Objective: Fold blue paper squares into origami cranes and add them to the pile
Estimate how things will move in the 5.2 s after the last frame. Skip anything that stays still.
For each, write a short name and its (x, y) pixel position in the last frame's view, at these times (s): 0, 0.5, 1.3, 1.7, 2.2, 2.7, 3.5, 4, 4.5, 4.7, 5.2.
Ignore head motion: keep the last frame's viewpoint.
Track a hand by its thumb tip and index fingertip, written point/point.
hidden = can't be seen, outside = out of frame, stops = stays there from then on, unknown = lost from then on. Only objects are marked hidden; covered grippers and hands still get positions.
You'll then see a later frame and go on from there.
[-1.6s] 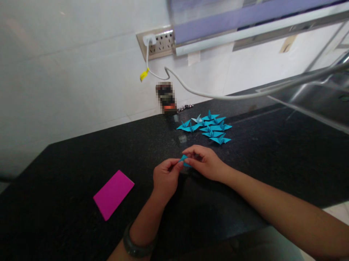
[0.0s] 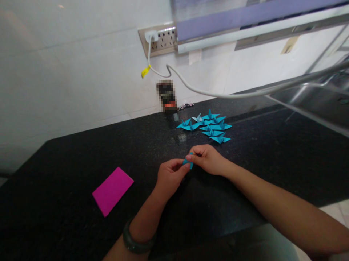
blue origami paper crane: (189, 161) (182, 155) (183, 155) (182, 157) (182, 158) (182, 157) (183, 153) (181, 154) (182, 157) (182, 157) (185, 158)
left hand: (190, 165)/(190, 165) (187, 161)/(187, 163) (189, 164)/(189, 164) (186, 162)/(184, 163) (183, 159)/(184, 163) (184, 159)/(186, 160) (184, 158)/(182, 156) (183, 159)/(184, 156) (184, 162)/(186, 159) (183, 162)/(186, 159) (186, 163)/(188, 163)
right hand: (185, 158)/(191, 163) (185, 157)/(187, 156) (186, 158)/(183, 157) (187, 163)/(181, 166) (189, 164)/(184, 169) (184, 159)/(185, 159) (188, 156)/(191, 160) (186, 157)/(183, 153) (187, 157)/(183, 156) (187, 157)/(180, 156) (185, 158)/(187, 158)

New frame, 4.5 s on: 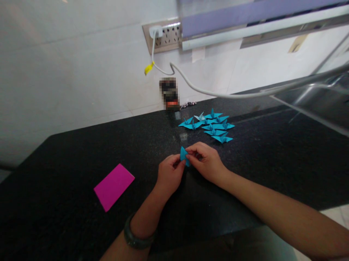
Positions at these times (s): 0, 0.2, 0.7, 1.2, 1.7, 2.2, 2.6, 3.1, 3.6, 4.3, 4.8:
left hand: (186, 161)/(188, 158) (185, 160)/(188, 158) (188, 161)/(190, 162) (189, 162)/(190, 165) (187, 161)/(190, 160) (187, 157)/(188, 160) (187, 158)/(190, 159) (184, 159)/(186, 165) (184, 156)/(184, 160) (182, 153)/(185, 159) (184, 157)/(182, 158)
right hand: (189, 156)/(185, 154) (189, 156)/(182, 155) (187, 157)/(189, 156) (187, 160)/(187, 161) (191, 163)/(184, 164) (189, 158)/(188, 155) (186, 160)/(190, 159) (185, 160)/(187, 160) (183, 157)/(188, 160) (185, 159)/(185, 159) (187, 157)/(190, 159)

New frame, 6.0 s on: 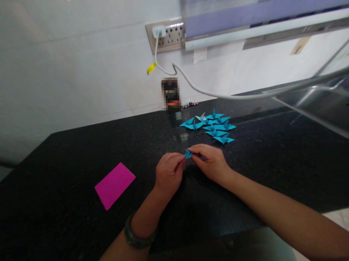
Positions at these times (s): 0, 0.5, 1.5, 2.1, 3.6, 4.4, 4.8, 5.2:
left hand: (183, 159)/(186, 159) (185, 159)/(187, 159) (186, 157)/(184, 162) (185, 157)/(183, 155) (182, 155)/(181, 155) (186, 157)/(185, 155) (187, 158)/(184, 154) (190, 162)/(186, 155)
right hand: (193, 154)/(188, 153) (188, 158)/(185, 160) (185, 162)/(187, 163) (186, 159)/(186, 156) (186, 158)/(187, 160) (184, 159)/(188, 161) (186, 156)/(189, 153) (189, 157)/(190, 156)

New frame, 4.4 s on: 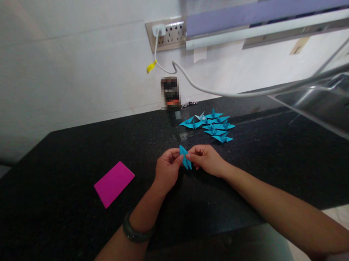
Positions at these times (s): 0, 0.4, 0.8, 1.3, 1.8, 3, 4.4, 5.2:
right hand: (183, 157)/(187, 160) (185, 154)/(188, 152) (188, 155)/(189, 154) (191, 159)/(189, 161) (187, 157)/(189, 156) (187, 154)/(187, 154) (186, 153)/(188, 153) (185, 157)/(189, 155)

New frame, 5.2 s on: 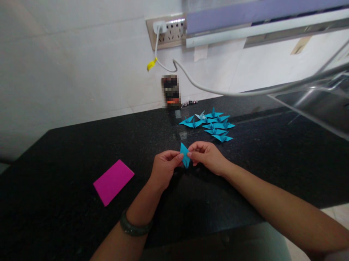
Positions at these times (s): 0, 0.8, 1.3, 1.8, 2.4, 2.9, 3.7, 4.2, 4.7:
blue origami paper crane: (185, 155) (185, 153) (186, 152) (186, 152) (187, 149) (183, 151) (185, 158) (187, 160) (186, 164)
left hand: (185, 155)/(183, 156) (187, 157)/(185, 156) (187, 158)/(186, 155) (185, 156)/(184, 150) (184, 153)/(183, 152) (183, 153)/(183, 156) (186, 153)/(185, 159) (189, 157)/(188, 159) (189, 157)/(189, 162)
right hand: (185, 156)/(188, 154) (186, 156)/(188, 149) (188, 154)/(188, 151) (188, 154)/(190, 151) (183, 158)/(186, 156) (181, 161)/(186, 160) (187, 152)/(187, 151) (187, 156)/(188, 154) (189, 161)/(191, 159)

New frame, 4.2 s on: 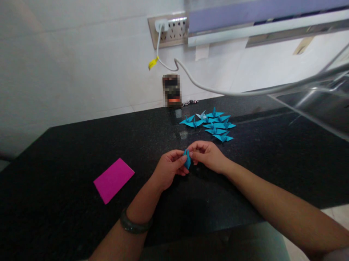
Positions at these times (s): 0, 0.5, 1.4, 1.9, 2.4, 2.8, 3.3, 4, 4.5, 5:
blue origami paper crane: (187, 159) (186, 163) (186, 161) (185, 160) (183, 156) (184, 154) (186, 151) (186, 151) (186, 152) (186, 149)
left hand: (189, 157)/(188, 158) (190, 157)/(189, 161) (187, 156)/(185, 157) (187, 156)/(184, 156) (182, 151)/(184, 153) (186, 154)/(185, 151) (187, 156)/(184, 157) (183, 152)/(181, 157) stops
right hand: (187, 155)/(188, 153) (189, 160)/(191, 158) (190, 159)/(188, 162) (191, 160)/(188, 162) (189, 152)/(183, 152) (184, 158)/(183, 158) (189, 150)/(188, 150) (190, 150)/(195, 152) (191, 151)/(193, 151) (189, 149)/(188, 150)

